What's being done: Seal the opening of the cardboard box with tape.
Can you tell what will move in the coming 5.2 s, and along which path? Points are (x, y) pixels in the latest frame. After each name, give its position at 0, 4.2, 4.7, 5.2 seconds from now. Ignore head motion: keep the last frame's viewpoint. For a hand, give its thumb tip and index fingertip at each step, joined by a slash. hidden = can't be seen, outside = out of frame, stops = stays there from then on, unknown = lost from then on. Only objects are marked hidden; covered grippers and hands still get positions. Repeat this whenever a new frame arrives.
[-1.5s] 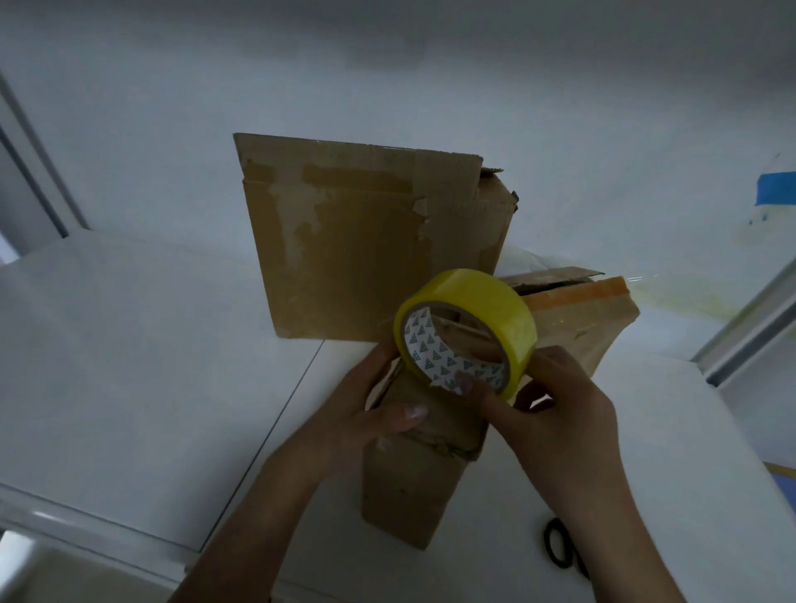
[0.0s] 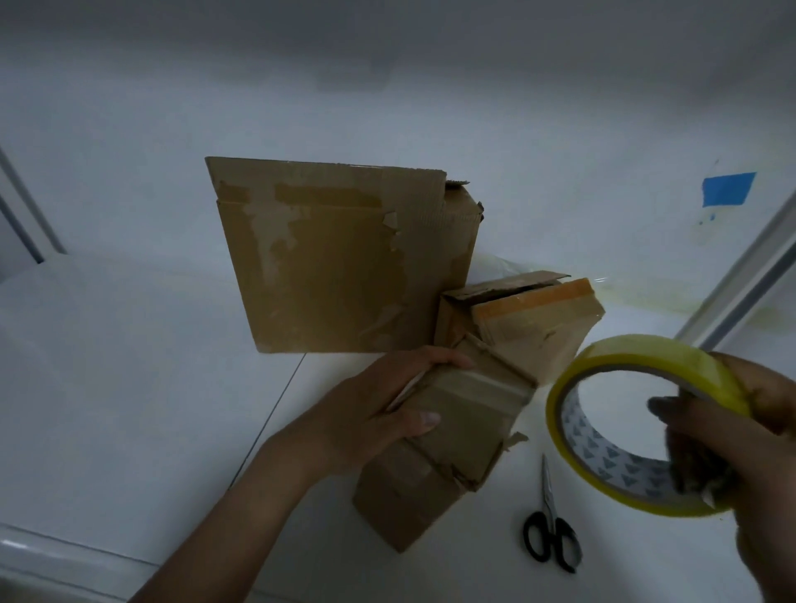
yellow tape roll: (647, 425) hidden hidden (400, 330)
small cardboard box with shipping label: (445, 441) hidden hidden (414, 419)
black-handled scissors: (550, 522) (520, 371) (538, 469) (540, 480)
right hand: (630, 381)/(652, 427) (507, 423)/(520, 365) (530, 492)/(561, 490) (517, 486)/(542, 471)

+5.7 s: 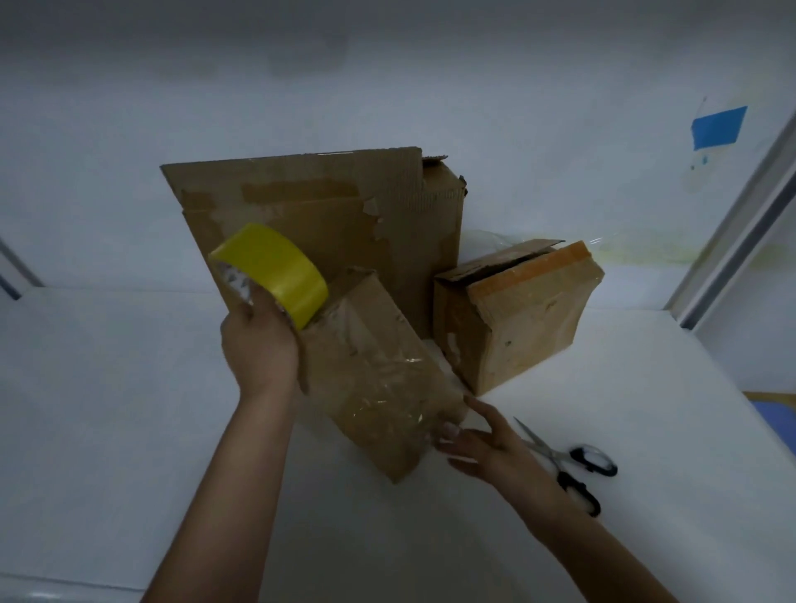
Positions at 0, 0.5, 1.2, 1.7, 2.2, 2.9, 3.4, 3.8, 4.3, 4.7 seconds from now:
yellow tape roll: (269, 275) (285, 411) (312, 442) (415, 462) (433, 500) (459, 493) (418, 456) (441, 464) (456, 519) (439, 560)
small cardboard box with shipping label: (379, 377) (414, 429) (424, 448) (397, 468) stops
left hand: (248, 289)/(281, 314) (284, 417)/(319, 439) (309, 403)/(309, 387) (425, 423)/(397, 348) (406, 488)/(410, 394) (372, 459)/(331, 375) (371, 361)/(369, 363) (367, 292)/(361, 305) (351, 277)/(345, 286) (367, 339)/(359, 349)
right hand: (442, 427)/(461, 396) (453, 425)/(482, 380) (495, 409)/(495, 393) (405, 429)/(398, 394) (409, 426)/(393, 422) (428, 409)/(420, 424) (382, 456)/(394, 374) (406, 403)/(419, 371) (421, 451)/(422, 421) (401, 493)/(407, 462)

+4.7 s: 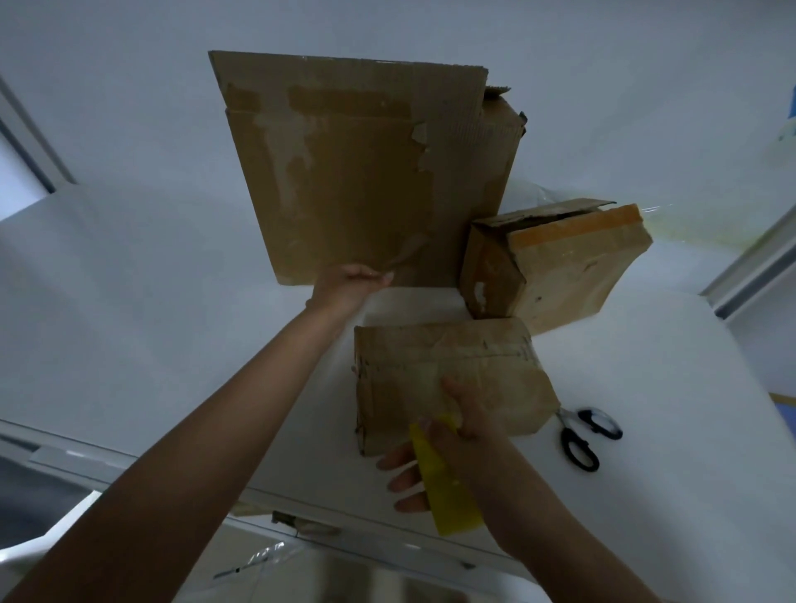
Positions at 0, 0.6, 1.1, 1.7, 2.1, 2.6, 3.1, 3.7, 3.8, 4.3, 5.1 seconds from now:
yellow tape roll: (445, 477) (432, 496) (431, 504) (434, 501) (439, 503) (449, 451) (411, 324) (439, 381) (441, 394) (447, 443) (443, 450)
small cardboard box with shipping label: (450, 383) (450, 383) (450, 383) (454, 383) (455, 383) (464, 383) (450, 346) (449, 338) (452, 341) (452, 352) (456, 359)
left hand: (395, 273)/(386, 281) (407, 304)/(391, 316) (403, 318)/(383, 321) (389, 303)/(389, 310) (388, 463)/(374, 323) (386, 389)/(378, 340) (368, 338)/(365, 287) (410, 369)/(394, 288) (410, 367)/(396, 287) (420, 360)/(410, 284) (410, 369)/(407, 286)
right hand: (416, 415)/(425, 389) (420, 428)/(398, 425) (413, 451)/(417, 438) (414, 443)/(392, 467) (423, 448)/(406, 471) (404, 451)/(417, 418) (398, 340)/(389, 349) (430, 331)/(417, 379) (440, 352)/(416, 392) (439, 385)/(425, 431) (433, 408)/(420, 440)

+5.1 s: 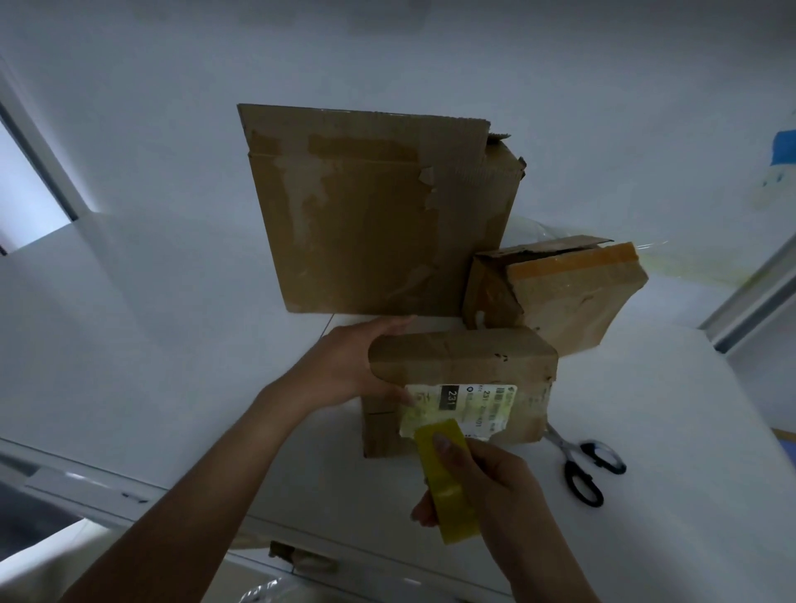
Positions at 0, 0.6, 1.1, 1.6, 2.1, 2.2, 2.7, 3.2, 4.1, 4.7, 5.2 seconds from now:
yellow tape roll: (448, 480) (442, 449) (432, 395) (428, 396) (439, 485) (442, 489) (451, 539) (447, 568) (446, 548) (413, 526) (408, 527)
small cardboard box with shipping label: (460, 389) (457, 409) (464, 408) (464, 406) (457, 406) (458, 406) (457, 410) (457, 412) (446, 395) stops
black-handled scissors: (576, 458) (576, 458) (576, 458) (576, 458) (576, 458) (576, 458) (576, 458) (576, 458) (576, 458) (594, 472) (621, 473)
left hand: (415, 399)/(413, 317) (400, 390)/(399, 361) (408, 465)/(392, 343) (409, 454)/(396, 341) (418, 454)/(398, 337) (418, 455)/(397, 337) (419, 456)/(399, 336) (415, 454)/(399, 334) outside/(417, 481) (445, 556)/(399, 463) (439, 551)/(400, 462)
right hand: (438, 437)/(425, 469) (438, 415)/(425, 440) (411, 406)/(421, 420) (434, 395)/(417, 413) (422, 434)/(415, 450) (424, 446)/(418, 466) (421, 473)/(427, 526) (414, 493)/(415, 537) (445, 472)/(428, 519) (611, 500)/(615, 465) (635, 497)/(655, 492)

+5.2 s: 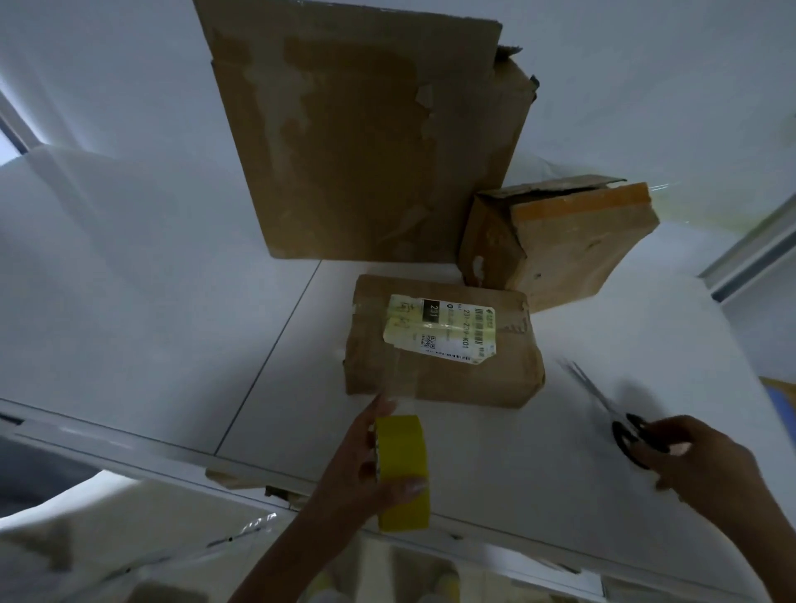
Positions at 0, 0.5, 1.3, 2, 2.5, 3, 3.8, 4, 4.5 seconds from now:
yellow tape roll: (402, 472) (397, 471) (397, 471) (357, 491) (384, 438) (405, 438) (500, 389) (511, 397) (518, 376)
black-handled scissors: (618, 419) (525, 434) (451, 421) (444, 429) (518, 452) (609, 435) (614, 412) (622, 411) (616, 392)
left hand: (434, 496)/(393, 409) (413, 483)/(395, 415) (417, 481)/(402, 430) (380, 520)/(384, 450) (404, 485)/(405, 399) (418, 460)/(423, 373) (538, 434)/(503, 338) (552, 429)/(512, 349) (572, 415)/(513, 323)
right hand: (627, 441)/(646, 436) (522, 443)/(521, 457) (451, 423)/(461, 444) (446, 438)/(455, 455) (518, 458)/(537, 474) (613, 450)/(645, 477) (629, 452)/(625, 431) (631, 446)/(641, 429) (599, 414)/(596, 411)

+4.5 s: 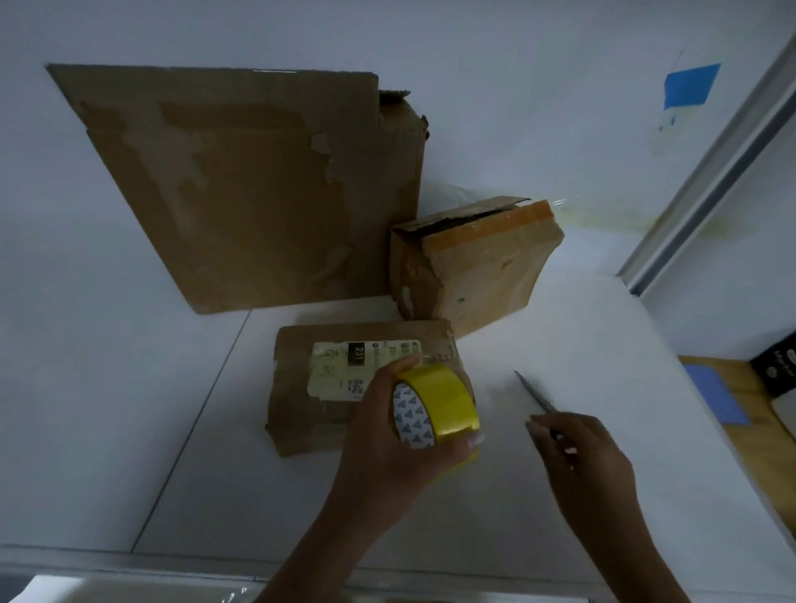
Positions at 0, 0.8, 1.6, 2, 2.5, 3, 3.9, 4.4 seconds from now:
yellow tape roll: (434, 414) (416, 384) (457, 442) (459, 486) (428, 503) (428, 491) (450, 498) (445, 503)
small cardboard box with shipping label: (363, 383) (363, 383) (363, 383) (363, 383) (340, 409) (329, 424) stops
black-handled scissors: (545, 405) (566, 424) stops
left hand: (485, 449)/(428, 358) (408, 321)/(417, 327) (427, 277)/(433, 284) (426, 279)/(429, 289) (373, 302)/(383, 320) (365, 290)/(365, 303) (365, 300)/(358, 309) (357, 314)/(339, 339)
right hand: (532, 431)/(529, 428) (418, 444)/(409, 422) (419, 431)/(440, 460) (430, 420)/(414, 481) (395, 446)/(380, 488) (404, 433)/(392, 469) (418, 441)/(420, 516) (412, 446)/(415, 515)

